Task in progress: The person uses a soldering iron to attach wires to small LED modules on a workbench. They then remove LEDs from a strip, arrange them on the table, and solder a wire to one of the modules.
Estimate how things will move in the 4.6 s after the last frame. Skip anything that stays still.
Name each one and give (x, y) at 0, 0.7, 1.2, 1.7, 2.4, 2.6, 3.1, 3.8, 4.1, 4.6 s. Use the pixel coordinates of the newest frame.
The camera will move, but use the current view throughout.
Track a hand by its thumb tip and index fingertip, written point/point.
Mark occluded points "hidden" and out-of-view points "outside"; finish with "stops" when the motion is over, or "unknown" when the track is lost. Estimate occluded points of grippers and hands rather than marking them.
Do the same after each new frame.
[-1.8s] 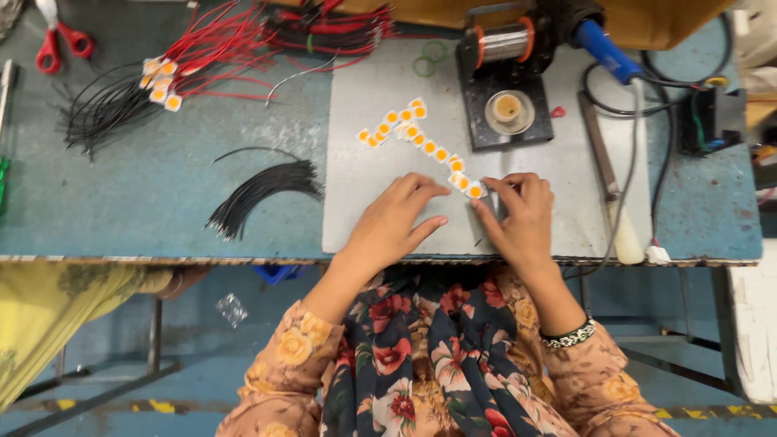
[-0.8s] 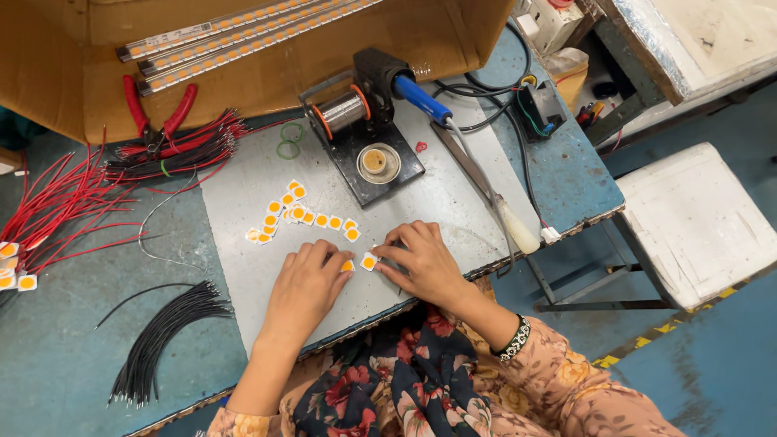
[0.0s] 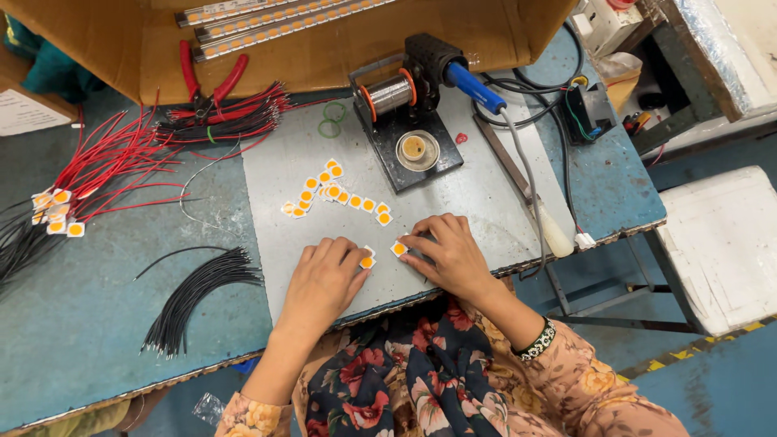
white and yellow LED chip: (398, 249) (396, 256) (392, 270) stops
white and yellow LED chip: hidden (348, 268) (334, 269) (320, 269) stops
left hand: (367, 275)/(366, 254) (342, 283)/(339, 264) (345, 281)/(337, 258) (399, 265)/(387, 248) (341, 238)/(340, 222) (326, 216)/(346, 192) (330, 201)/(341, 184) (316, 237)/(312, 216) (311, 237)/(308, 221) (295, 243)/(291, 225)
right hand: (403, 260)/(401, 240) (401, 267)/(401, 250) (399, 273)/(392, 256) (407, 254)/(398, 239) (411, 256)/(408, 239) (417, 256)/(417, 238) (423, 251)/(421, 233) (408, 255)/(405, 240) stops

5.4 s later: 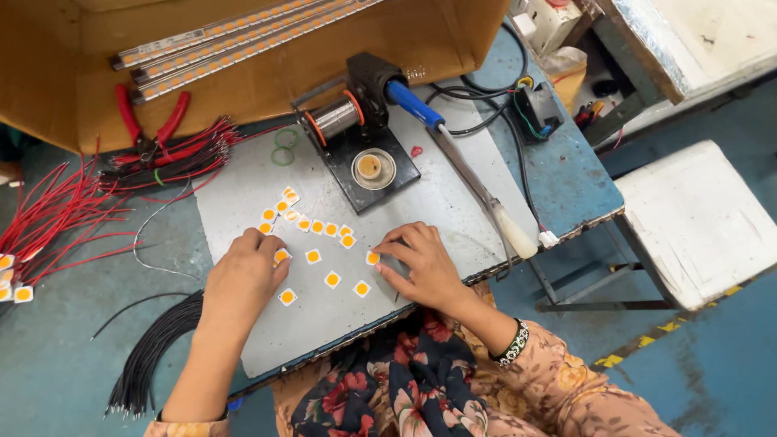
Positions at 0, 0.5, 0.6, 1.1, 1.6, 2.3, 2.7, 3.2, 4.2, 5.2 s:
white and yellow LED chip: hidden (281, 253) (301, 275) (352, 307) hidden hidden hidden (342, 312) (302, 285) (294, 281)
left hand: (285, 266)/(278, 249) (285, 260)/(279, 248) (305, 278)/(300, 265) (351, 314)/(344, 300) (345, 322)/(338, 306) (345, 330)/(341, 311) (346, 331)/(343, 312) (333, 315)/(334, 306) (294, 281)/(288, 278) (248, 208)/(237, 194)
right hand: (379, 270)/(377, 253) (379, 272)/(377, 255) (374, 283)/(371, 263) (361, 320)/(353, 301) (357, 326)/(342, 311) (352, 330)/(341, 318) (352, 334)/(344, 315) (355, 311)/(342, 300) (360, 272)/(355, 264) (364, 266)/(361, 260)

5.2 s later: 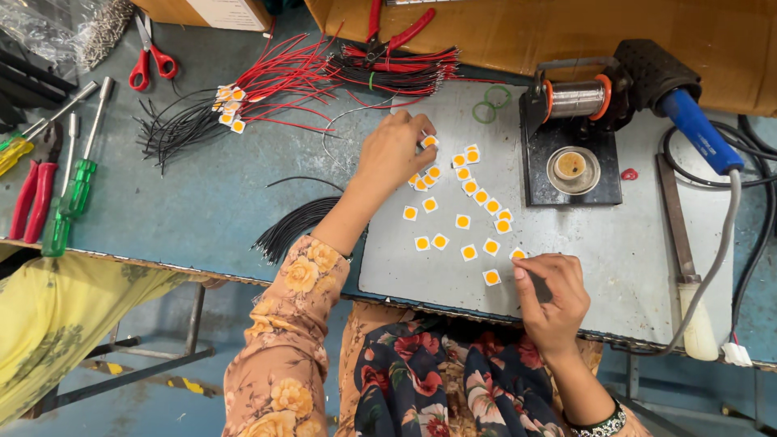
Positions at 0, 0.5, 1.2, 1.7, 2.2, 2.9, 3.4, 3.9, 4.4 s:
left hand: (430, 150)/(428, 133) (429, 154)/(428, 135) (422, 186)/(419, 173) (419, 179)/(424, 169) (426, 185)/(418, 170) (425, 184)/(420, 169) (421, 171)/(421, 164) (414, 139)/(408, 123) (407, 176)/(400, 159)

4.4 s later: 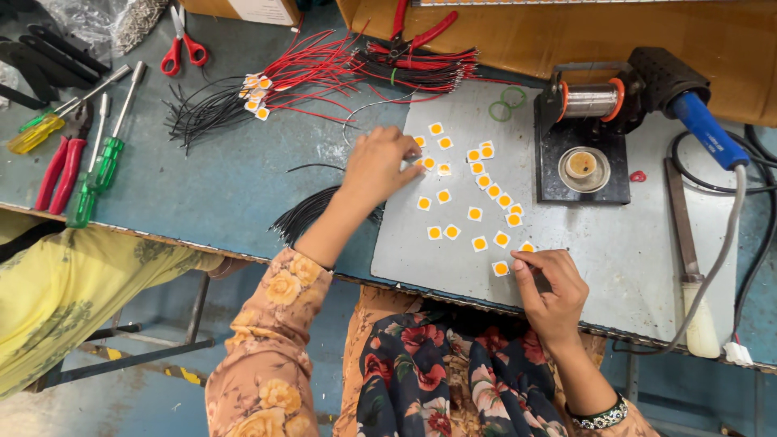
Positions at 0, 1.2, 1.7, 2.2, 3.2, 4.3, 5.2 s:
white and yellow LED chip: hidden hidden hidden hidden hidden (508, 215) (541, 245)
left hand: (420, 169)/(414, 153) (431, 169)/(427, 155) (484, 150)/(481, 135) (466, 145)/(468, 134) (469, 164)/(478, 161) (498, 209)/(504, 205) (520, 247)/(521, 237)
right hand: (516, 260)/(518, 253) (515, 260)/(516, 255) (515, 261)/(515, 254) (514, 261)/(514, 256) (513, 264)/(514, 259) (522, 261)/(525, 254) (529, 256)/(544, 238)

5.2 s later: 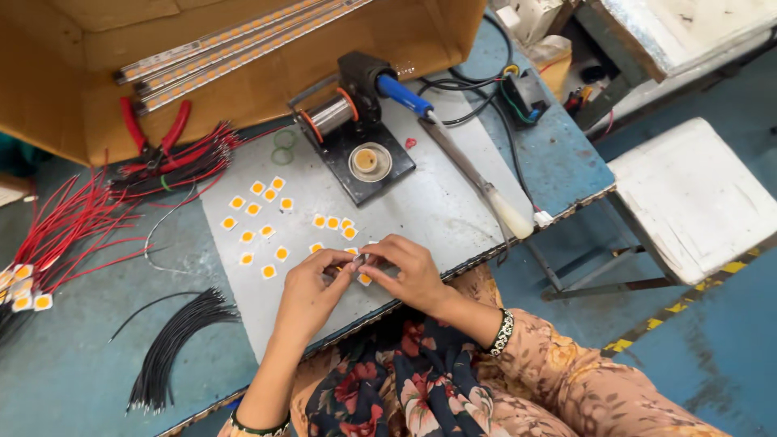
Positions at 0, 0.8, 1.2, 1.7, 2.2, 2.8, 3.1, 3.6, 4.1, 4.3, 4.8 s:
white and yellow LED chip: hidden (359, 263) (359, 261) hidden hidden hidden hidden (336, 238) stops
white and yellow LED chip: (359, 259) (307, 243) (282, 236) stops
white and yellow LED chip: (333, 223) (333, 223) (333, 223) (333, 223) (333, 223) (328, 230) (319, 212) stops
white and yellow LED chip: (347, 223) (347, 223) (347, 223) (347, 223) (347, 223) (347, 223) (347, 223) (333, 229) (318, 235) stops
white and yellow LED chip: (348, 233) (348, 233) (348, 233) (348, 233) (348, 233) (348, 233) (348, 233) (348, 233) (348, 233) (343, 234) (327, 221)
left hand: (353, 268)/(351, 258) (313, 260)/(314, 252) (282, 250)/(279, 235) (360, 282)/(356, 258) (312, 217)/(304, 199) (322, 243)/(316, 225) (315, 218)/(307, 208) (347, 246)/(333, 234) (323, 244)/(311, 231) (334, 245)/(331, 235) (362, 268)/(355, 252)
right hand: (364, 270)/(364, 250) (362, 275)/(360, 258) (359, 275)/(357, 260) (366, 270)/(364, 265) (368, 266)/(361, 260) (364, 266)/(357, 261) (363, 265)/(357, 261) (363, 264)/(358, 261) (365, 264)/(360, 261) (368, 263)/(362, 260) (406, 236)/(398, 236)

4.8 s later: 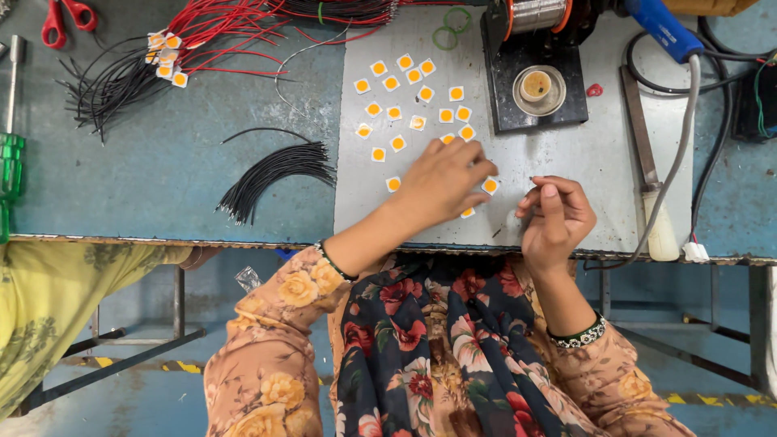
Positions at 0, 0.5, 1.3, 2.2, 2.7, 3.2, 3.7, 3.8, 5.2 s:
white and yellow LED chip: (467, 211) (467, 211) (467, 211) (446, 196) (445, 181) (440, 189) stops
white and yellow LED chip: (440, 186) (440, 186) (440, 186) (440, 186) (440, 186) (432, 159) stops
white and yellow LED chip: (393, 185) hidden hidden hidden (398, 161) stops
white and yellow LED chip: hidden hidden (414, 172) (404, 175) (414, 156) stops
left hand: (482, 197)/(486, 176) (465, 170)/(465, 160) (409, 191)/(416, 173) (383, 206)/(401, 184) (383, 193)/(402, 170) (403, 186)/(420, 164) (377, 208)/(365, 197) (386, 208)/(377, 187) (349, 27)/(340, 18)
right hand: (550, 187)/(539, 183) (539, 185)/(529, 181) (477, 188)/(479, 174) (449, 212)/(449, 195) (445, 208)/(445, 189) (440, 203)/(443, 187) (447, 205)/(450, 199) (438, 215)/(441, 196) (496, 199)/(522, 170)

